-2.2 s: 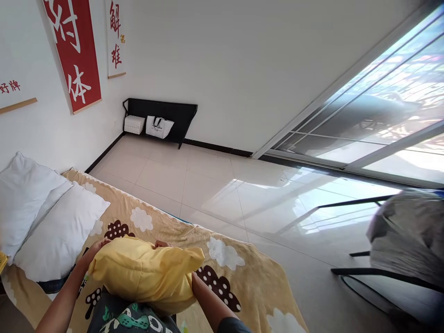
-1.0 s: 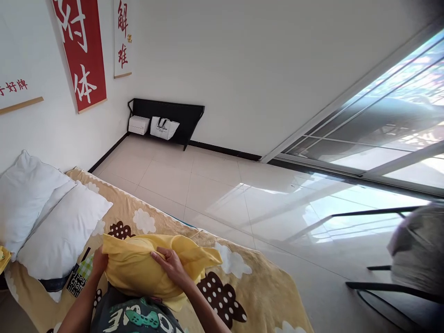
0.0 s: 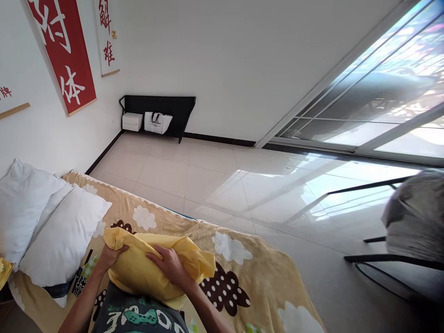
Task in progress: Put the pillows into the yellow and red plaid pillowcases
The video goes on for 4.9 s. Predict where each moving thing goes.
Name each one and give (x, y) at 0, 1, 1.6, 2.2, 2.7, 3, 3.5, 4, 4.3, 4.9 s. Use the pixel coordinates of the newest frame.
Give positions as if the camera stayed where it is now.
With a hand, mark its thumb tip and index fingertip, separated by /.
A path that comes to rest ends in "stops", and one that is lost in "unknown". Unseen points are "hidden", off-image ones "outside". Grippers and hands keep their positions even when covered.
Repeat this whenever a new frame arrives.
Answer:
yellow pillowcase: (149, 264) (141, 249) (132, 250) (130, 263) (113, 279) (112, 275) (111, 282) stops
right hand: (146, 252)/(155, 262) (197, 243)/(196, 244) (181, 237)/(183, 249) (178, 245)/(175, 254) (133, 261)/(137, 263) (137, 256)/(138, 263) (140, 249)/(144, 254) unknown

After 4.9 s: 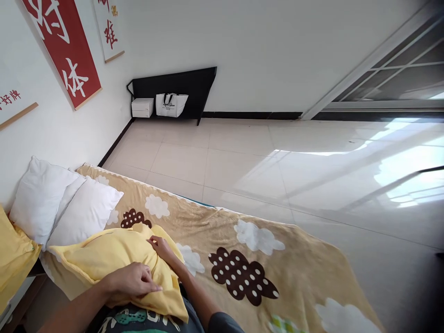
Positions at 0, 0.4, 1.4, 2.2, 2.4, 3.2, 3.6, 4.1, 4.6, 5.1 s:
yellow pillowcase: (118, 261) (123, 273) (123, 270) (126, 266) (124, 268) (122, 258) (120, 259) (122, 254) (125, 260) (124, 255)
left hand: (158, 283)/(145, 291) (118, 253)/(121, 245) (133, 247)/(129, 246) (138, 236)/(136, 241) (141, 252)/(136, 254) (142, 259)/(134, 268) (142, 259)/(141, 270) unknown
right hand: (147, 235)/(149, 244) (141, 251)/(142, 249) (139, 236)/(143, 242) unknown

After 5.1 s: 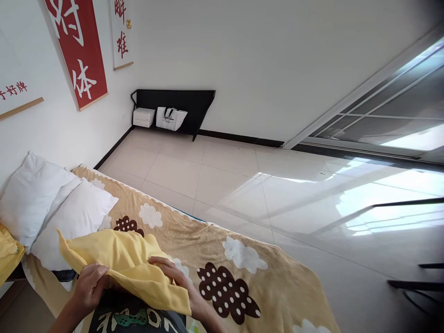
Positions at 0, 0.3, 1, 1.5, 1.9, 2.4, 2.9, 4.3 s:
yellow pillowcase: (123, 265) (124, 264) (120, 258) (118, 257) (116, 255) (111, 252) (112, 254) (97, 250)
left hand: (103, 275)/(110, 274) (106, 261)/(108, 263) (151, 289)/(146, 279) (157, 274)/(154, 271) (150, 257)/(144, 261) (137, 263)/(135, 262) (140, 258)/(132, 265) (55, 205)/(64, 204)
right hand: (158, 292)/(150, 273) (160, 271)/(156, 277) (173, 279)/(172, 281) (170, 277)/(168, 272) (159, 259)/(155, 263) (142, 262)/(148, 279) (149, 255)/(149, 265) (135, 253)/(136, 241)

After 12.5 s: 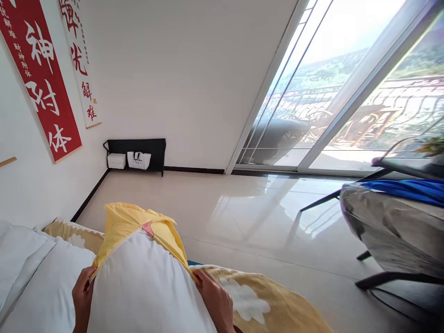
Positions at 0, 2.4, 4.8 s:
yellow pillowcase: (139, 227) (124, 320) (125, 308)
white pillow: (141, 289) outside outside
left hand: (97, 273)/(98, 270) outside (121, 310)/(125, 322)
right hand: (194, 274)/(190, 277) outside/(178, 320) outside

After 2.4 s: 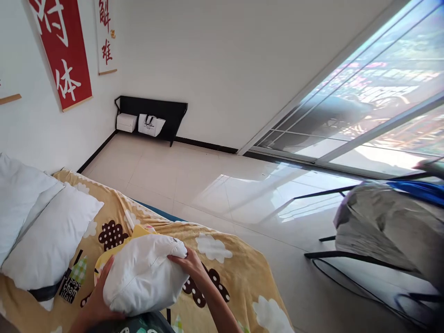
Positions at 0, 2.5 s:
left hand: (120, 315)/(109, 259) (123, 236)/(125, 244)
right hand: (169, 255)/(169, 248) (128, 258)/(129, 258)

